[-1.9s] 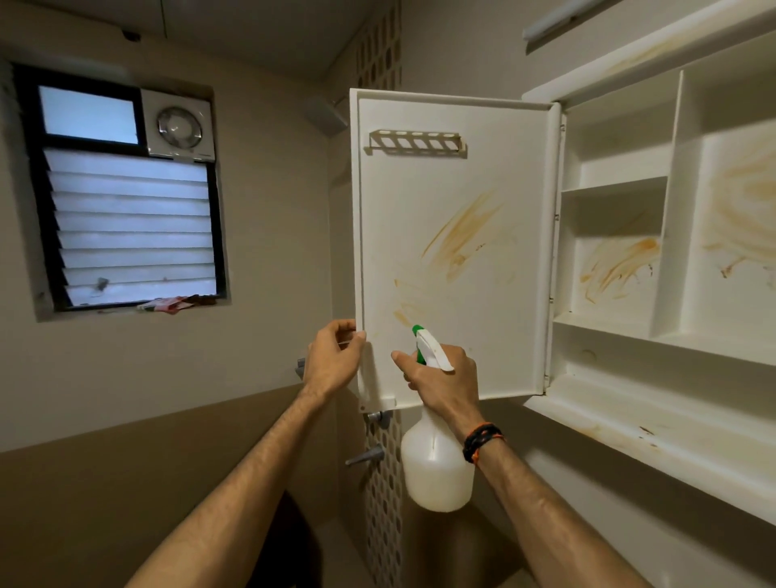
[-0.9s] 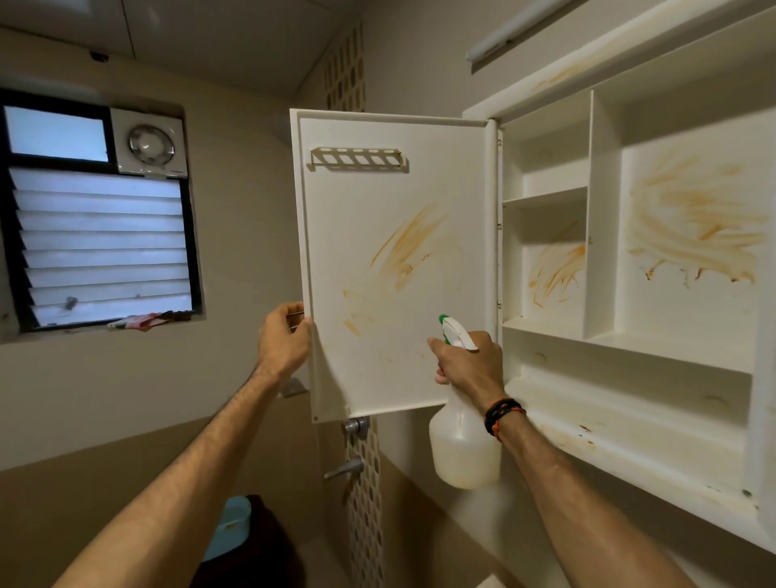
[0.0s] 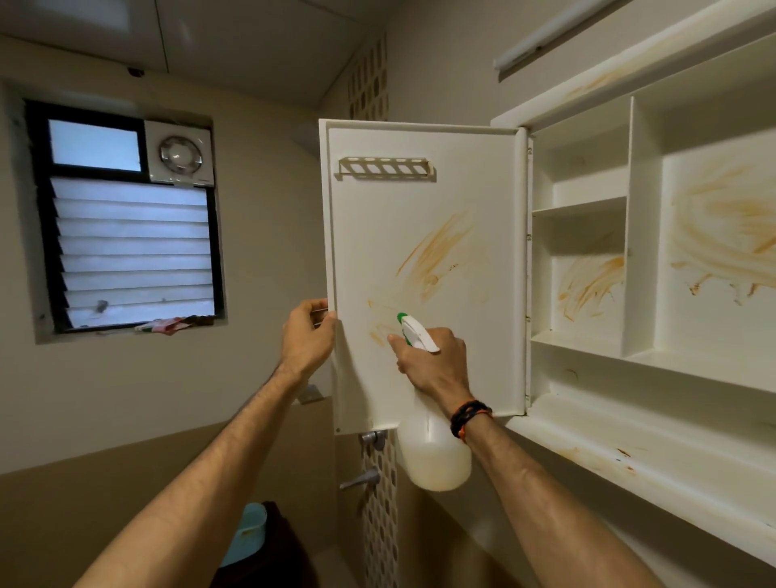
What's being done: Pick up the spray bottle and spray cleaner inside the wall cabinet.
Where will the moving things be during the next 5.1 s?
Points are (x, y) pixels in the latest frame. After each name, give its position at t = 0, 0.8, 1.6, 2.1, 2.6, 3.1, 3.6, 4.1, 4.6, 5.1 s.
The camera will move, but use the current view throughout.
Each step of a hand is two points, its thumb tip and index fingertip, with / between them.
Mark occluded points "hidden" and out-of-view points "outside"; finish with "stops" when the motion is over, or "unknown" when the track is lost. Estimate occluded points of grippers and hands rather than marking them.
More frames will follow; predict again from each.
white spray bottle with green nozzle: (430, 416) (434, 373) (450, 361) (449, 363) (442, 365) (442, 361) (445, 367) (416, 322) (435, 291) (505, 291)
left hand: (334, 309)/(328, 300) (333, 278)/(327, 267) (332, 279)/(325, 269) (332, 279)/(324, 268) (333, 279)/(326, 269) (331, 281)/(327, 271) (335, 278)/(325, 267) (330, 213)/(322, 205) (332, 203)/(321, 192) (398, 199)/(388, 175)
right hand: (394, 335)/(413, 365) (402, 286)/(412, 312) (421, 277)/(433, 305) (410, 285)/(426, 309) (419, 287)/(421, 307) (423, 286)/(430, 309) (426, 286)/(428, 306) (385, 245)/(391, 261) (413, 210)/(418, 234) (490, 213)/(494, 230)

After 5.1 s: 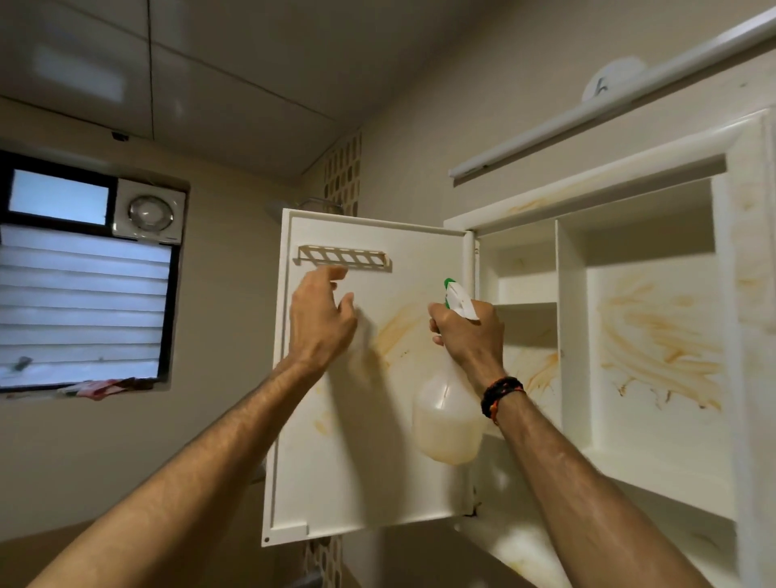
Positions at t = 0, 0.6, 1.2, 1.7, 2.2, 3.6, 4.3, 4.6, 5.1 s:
white spray bottle with green nozzle: (450, 387) (543, 386) (562, 405) (670, 480) (671, 456) outside outside outside outside
left hand: (351, 290)/(343, 267) (490, 334)/(481, 305) (521, 337)/(512, 313) (571, 365)/(562, 336) (568, 346)/(550, 315) (658, 504)/(671, 447) (475, 576)/(447, 577) outside outside
right hand: (436, 310)/(441, 325) (514, 313)/(515, 324) (543, 316)/(543, 329) (633, 365)/(633, 373) (640, 338)/(635, 346) outside outside outside outside

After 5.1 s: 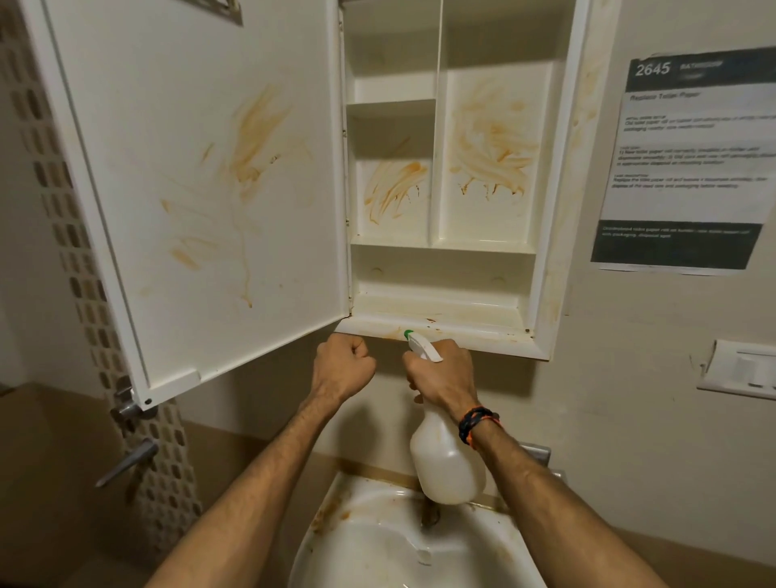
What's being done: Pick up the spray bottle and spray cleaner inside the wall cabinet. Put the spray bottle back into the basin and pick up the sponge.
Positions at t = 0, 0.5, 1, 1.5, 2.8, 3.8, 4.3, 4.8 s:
white spray bottle with green nozzle: (443, 432) (473, 418) (450, 361) (437, 192) (523, 83) (427, 297) (287, 457) outside
left hand: (361, 363)/(356, 367) (379, 347)/(377, 348) (363, 306)/(363, 303) (348, 155)/(348, 148) (421, 80)/(419, 69) (398, 290)/(396, 260) (310, 514)/(293, 426) outside
right hand: (410, 357)/(411, 374) (452, 342)/(450, 358) (424, 290)/(422, 306) (411, 114)/(410, 129) outside (410, 221)/(410, 237) (256, 361)/(256, 374) outside

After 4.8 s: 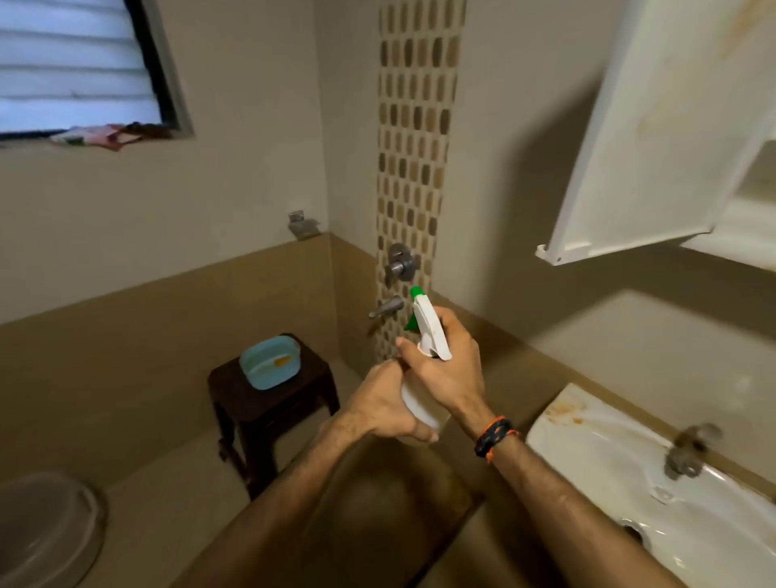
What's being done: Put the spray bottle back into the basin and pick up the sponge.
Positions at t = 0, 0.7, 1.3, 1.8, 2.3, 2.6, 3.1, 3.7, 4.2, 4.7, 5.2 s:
white spray bottle with green nozzle: (424, 382) (268, 328) (245, 321) (244, 332) (247, 346) (248, 348) (250, 350) (252, 342) stops
left hand: (439, 434)/(423, 369) (285, 362)/(275, 331) (254, 341)/(236, 326) (244, 347)/(235, 342) (245, 365)/(236, 365) (243, 369)/(240, 367) (244, 367)/(240, 366) (245, 367)/(240, 365) (244, 369)/(239, 368) (245, 369)/(240, 368) (245, 357)/(243, 355)
right hand: (399, 341)/(413, 314) (254, 316)/(265, 306) (238, 315)/(246, 307) (239, 328)/(250, 322) (246, 350)/(255, 344) (246, 353)/(254, 346) (247, 356)/(259, 347) (279, 358)/(287, 355) (280, 365)/(292, 353) (273, 355)/(279, 361) (275, 342)/(278, 343)

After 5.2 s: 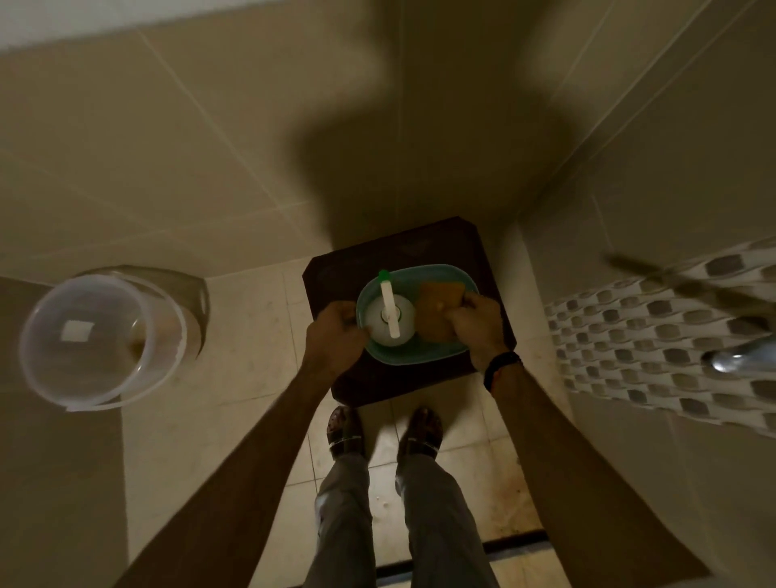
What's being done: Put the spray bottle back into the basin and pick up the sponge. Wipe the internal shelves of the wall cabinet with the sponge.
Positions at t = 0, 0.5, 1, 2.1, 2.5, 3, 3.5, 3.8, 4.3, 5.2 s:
yellow sponge cloth: (439, 310) (445, 351) hidden hidden hidden hidden hidden hidden hidden hidden
left hand: (367, 329)/(364, 317) (378, 304)/(364, 287) outside unknown
right hand: (438, 305)/(443, 297) (453, 318)/(457, 303) outside unknown

